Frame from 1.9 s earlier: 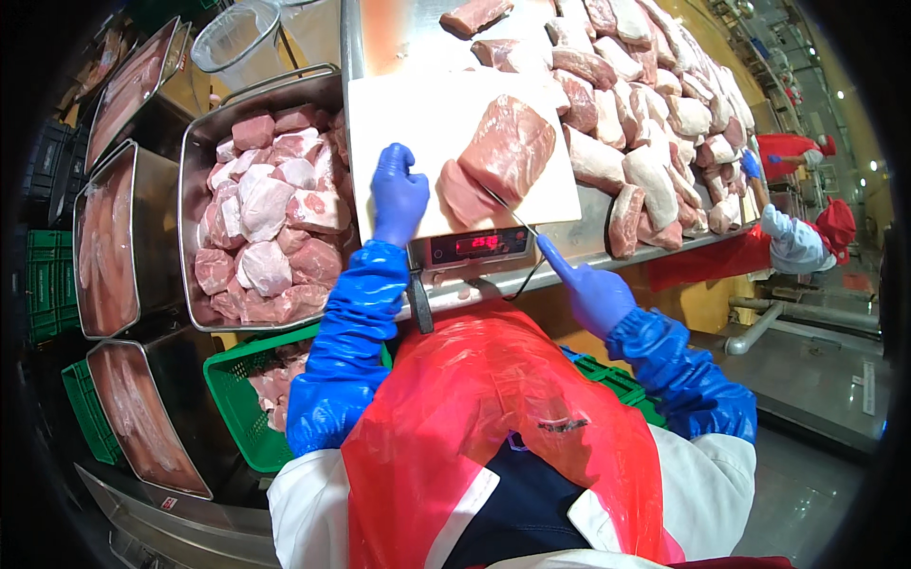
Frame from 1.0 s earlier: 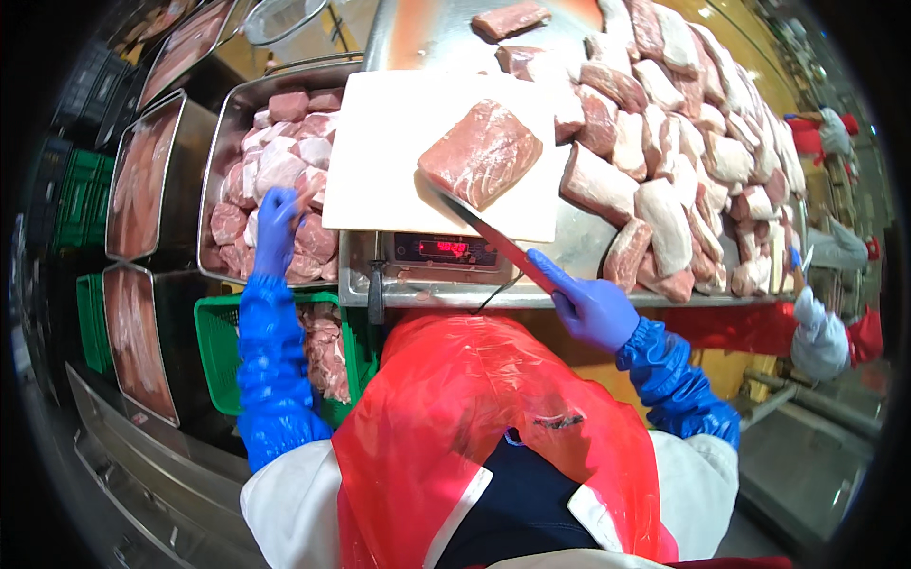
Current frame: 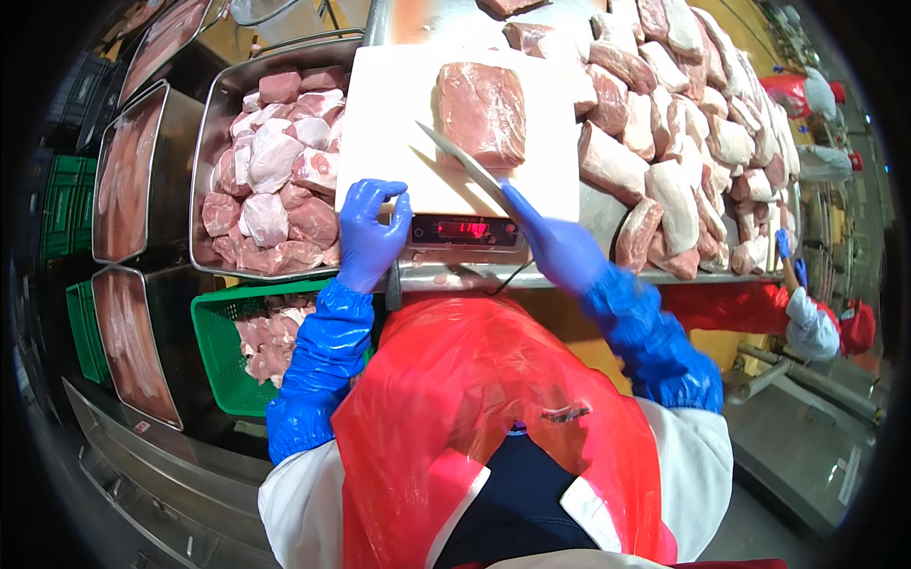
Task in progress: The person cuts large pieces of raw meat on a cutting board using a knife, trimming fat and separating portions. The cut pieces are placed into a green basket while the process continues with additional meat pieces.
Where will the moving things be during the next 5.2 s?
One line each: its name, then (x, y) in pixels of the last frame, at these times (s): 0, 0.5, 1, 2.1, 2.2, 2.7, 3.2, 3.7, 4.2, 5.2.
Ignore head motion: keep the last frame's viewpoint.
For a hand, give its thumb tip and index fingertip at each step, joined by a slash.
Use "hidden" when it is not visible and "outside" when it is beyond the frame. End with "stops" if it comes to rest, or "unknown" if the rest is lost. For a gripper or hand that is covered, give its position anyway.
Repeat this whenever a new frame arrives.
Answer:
large black-handled knife: (484, 178) (468, 169) (522, 141) (437, 126) (441, 136) (488, 136) (522, 231) (447, 132) (506, 222) (596, 214)
short thick pork loin piece: (481, 114) (481, 114) (481, 114) (495, 125) (494, 126) (480, 124) (480, 124) (481, 127) (490, 129) (495, 132)
fatty meat trimming: hidden hidden hidden hidden hidden (441, 168) (418, 145) (426, 145) (429, 148) (273, 169)
left hand: (403, 199)/(401, 191) (435, 182)/(434, 180) (327, 296)/(320, 287) (455, 182)/(451, 170) (454, 181)/(451, 170) (432, 192)/(435, 178) (418, 153)/(423, 131) (424, 166)/(421, 154) (426, 163)/(428, 132) (267, 181)/(265, 167)
right hand: (530, 234)/(508, 187) (516, 224)/(482, 169) (526, 189)/(532, 155) (495, 189)/(479, 137) (503, 195)/(482, 145) (524, 208)/(518, 143) (562, 279)/(551, 214) (470, 204)/(467, 135) (540, 295)/(537, 223) (587, 263)/(607, 218)

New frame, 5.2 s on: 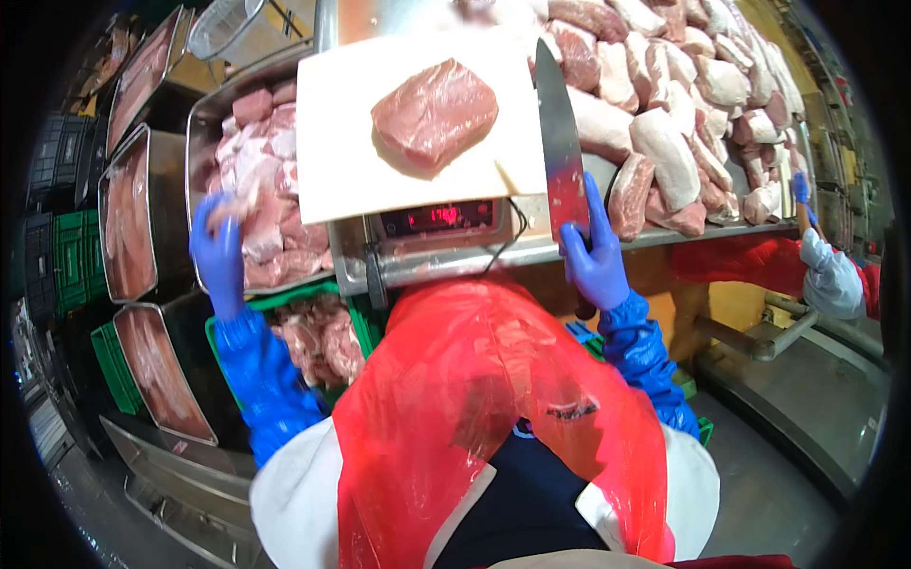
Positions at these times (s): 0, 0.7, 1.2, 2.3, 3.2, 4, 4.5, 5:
large black-handled knife: (565, 178) (414, 70) (639, 167) (512, 145) (394, 145) (387, 167) (386, 86) (490, 52)
short thick pork loin piece: (434, 115) (300, 130) hidden hidden hidden hidden hidden hidden
pork loin piece with ragged fat: (629, 195) (629, 195) (611, 179) (366, 147) (366, 147) (366, 147) (366, 147) (432, 133)
small fat scrap: hidden hidden hidden hidden hidden (380, 189) (281, 317) hidden
left hand: (231, 221)/(227, 208) (319, 168)/(272, 143) (602, 181)/(592, 161) (346, 51)/(363, 34) (336, 233)/(335, 227) (380, 190)/(375, 187) (291, 326)/(275, 318) (386, 116)/(373, 98)
right hand: (564, 233)/(578, 179) (417, 70)/(412, 65) (635, 178)/(626, 169) (511, 152)/(500, 149) (415, 178)/(403, 120) (457, 223)/(415, 165) (405, 116)/(379, 67) (484, 79)/(494, 47)

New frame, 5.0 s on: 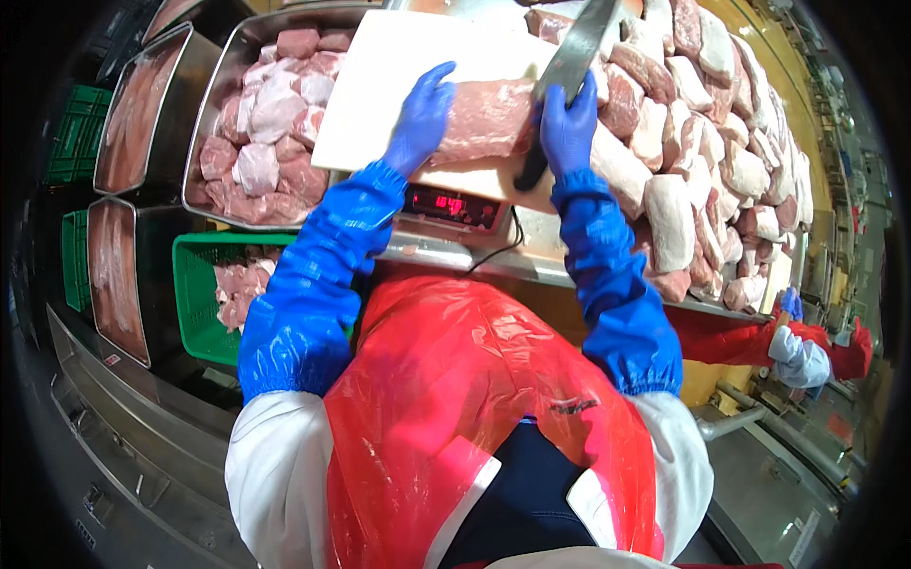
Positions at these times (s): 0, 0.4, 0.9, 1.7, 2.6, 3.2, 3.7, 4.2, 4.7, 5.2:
large black-handled knife: (562, 78) (458, 143) (475, 131) (479, 202) (547, 85) (507, 177) (567, 139) (416, 118) (478, 108) (637, 280)
pork loin piece with ragged fat: (487, 121) (501, 120) (501, 120) (501, 120) (450, 129) (444, 131) (426, 145) (376, 136) (302, 75) hidden
long pork loin piece: (621, 171) (621, 171) (621, 171) (621, 171) (621, 171) (621, 171) (621, 171) (621, 171) (621, 171) (601, 164)
left hand: (448, 92)/(442, 71) (440, 165)/(439, 159) (431, 154)/(423, 150) (417, 135)/(406, 133) (424, 89)/(414, 63) (485, 125)/(486, 115) (428, 113)/(443, 99) (255, 257)/(257, 257) (327, 102)/(309, 82) (610, 195)/(644, 172)
right hand: (547, 99)/(567, 75) (488, 216)/(485, 161) (487, 209)/(501, 139) (510, 283)/(499, 211) (535, 90)/(541, 66) (510, 221)/(532, 169) (562, 141)/(572, 104) (421, 156)/(435, 105) (482, 124)/(489, 115) (627, 282)/(618, 282)

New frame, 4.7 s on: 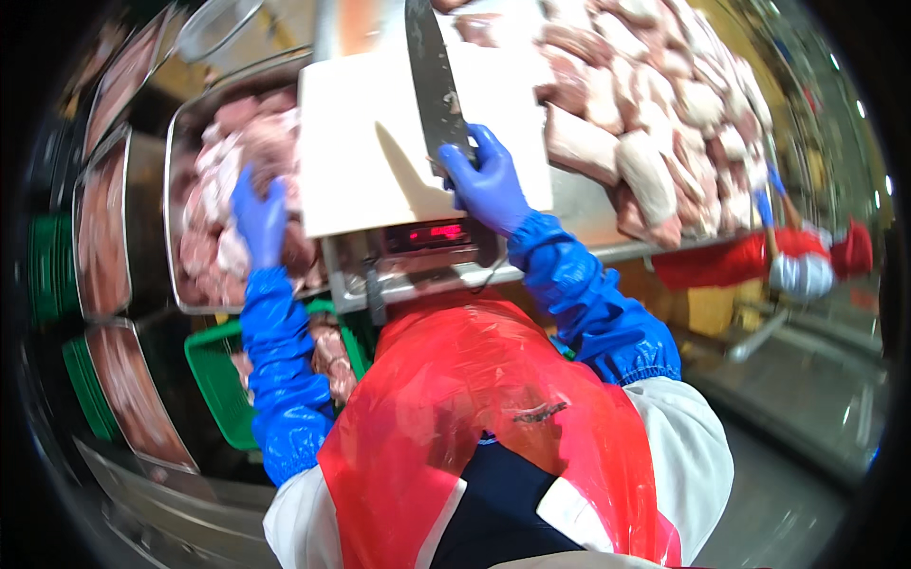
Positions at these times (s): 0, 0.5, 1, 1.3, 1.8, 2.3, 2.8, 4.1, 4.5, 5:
large black-handled knife: (448, 135) (636, 247) (605, 158) (483, 131) (421, 123) (519, 202) (438, 170) (523, 229) (567, 181) (497, 94)
long pork loin piece: (582, 145) (575, 148) (461, 147) (434, 136) (455, 109) (449, 115) (463, 125) (463, 125) (463, 125) (433, 133)
pink meat slice: hidden hidden hidden hidden hidden (395, 170) (397, 153) (260, 238) hidden hidden
left hand: (298, 169)/(274, 153) (587, 174)/(611, 142) (439, 120)/(447, 116) (417, 109)/(408, 82) (429, 191)/(426, 176) (408, 188)/(397, 162) (404, 185)/(395, 170) (254, 256)/(246, 253) (402, 179)/(400, 145) (401, 140)/(363, 114)
right hand: (458, 151)/(460, 139) (628, 253)/(619, 254) (600, 173)/(587, 173) (479, 155)/(476, 148) (435, 145)/(427, 100) (565, 247)/(536, 190) (482, 241)/(450, 172) (583, 265)/(542, 221) (556, 200)/(557, 180) (485, 112)/(484, 104)

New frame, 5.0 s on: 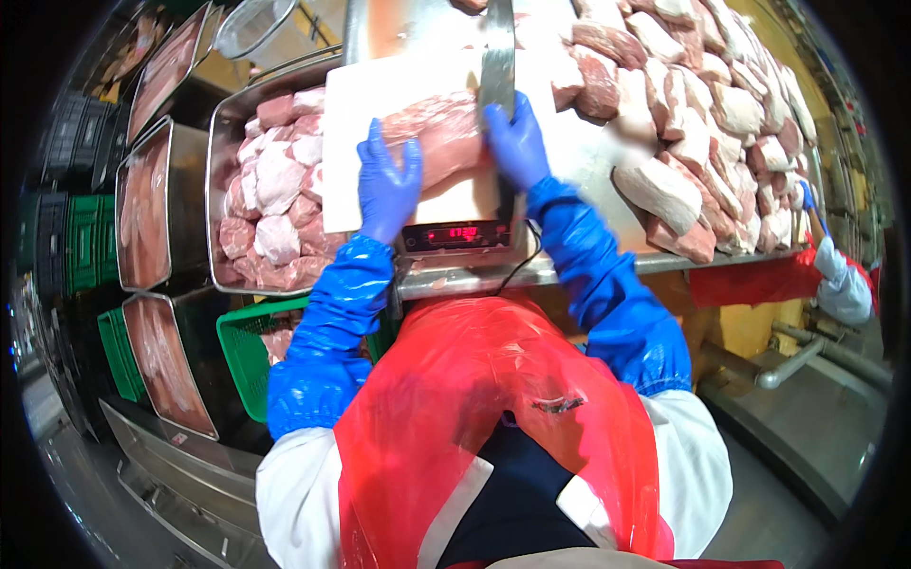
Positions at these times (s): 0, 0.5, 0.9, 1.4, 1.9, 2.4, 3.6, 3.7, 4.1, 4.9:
large black-handled knife: (498, 94) (388, 149) (453, 193) (528, 206) (394, 132) (492, 234) (557, 203) (553, 184) (358, 170) (487, 57)
pink meat trimming: hidden hidden (413, 196) (393, 183) (387, 184) (383, 165) (406, 199) (417, 193) (396, 209) hidden
left hand: (407, 145)/(369, 123) (394, 189)/(390, 178) (419, 197)/(408, 182) (395, 187)/(382, 182) (385, 200)/(382, 184) (373, 163)/(377, 141) (381, 199)/(384, 190) (400, 205)/(404, 196) (387, 227)/(386, 219) (384, 167)/(355, 148)
right hand: (486, 113)/(488, 104) (440, 193)/(406, 143) (519, 226)/(467, 185) (617, 232)/(550, 203) (408, 158)/(412, 103) (555, 300)/(510, 236) (570, 249)/(563, 190) (564, 224)/(567, 164) (426, 201)/(381, 171) (469, 63)/(469, 66)

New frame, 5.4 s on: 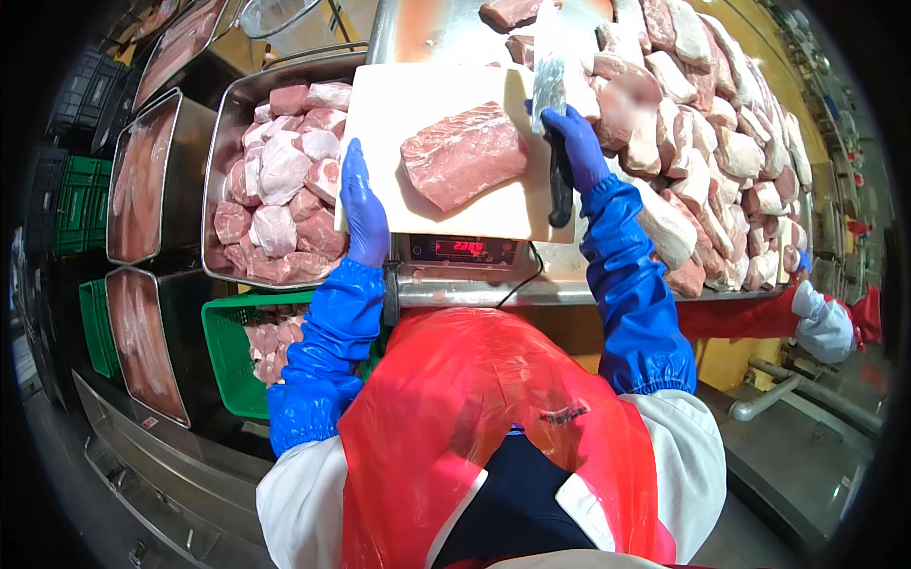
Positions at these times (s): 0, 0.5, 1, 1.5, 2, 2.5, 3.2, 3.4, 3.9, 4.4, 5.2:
large black-handled knife: (549, 107) (528, 135) (707, 224) (671, 226) (531, 107) (534, 127) (549, 126) (549, 132) (547, 145) (574, 148) (513, 156)
long pork loin piece: (464, 156) (464, 156) (464, 156) (464, 156) (464, 156) (343, 218) (366, 222) (343, 232) (343, 232) hidden hidden
fat-capped pork loin piece: (665, 225) (665, 225) (665, 225) (635, 221) (474, 177) (468, 187) (468, 187) (468, 187) (468, 187) (467, 170) (467, 140)
left hand: (365, 159)/(362, 139) (319, 168)/(326, 145) (395, 138)/(396, 117) (638, 204)/(648, 211) (444, 175)/(455, 178) (337, 219)/(318, 208) (349, 241)/(346, 235) (338, 219)/(331, 211) (295, 219)/(288, 208) (397, 148)/(390, 125) (467, 69)/(476, 63)
right hand: (540, 108)/(528, 104) (522, 121)/(510, 121) (702, 225)/(698, 222) (664, 240)/(653, 229) (531, 110)/(518, 101) (531, 133)/(529, 128) (549, 128)/(546, 126) (547, 136)/(544, 130) (544, 144)/(541, 137) (573, 143)/(561, 133) (517, 151)/(511, 145)

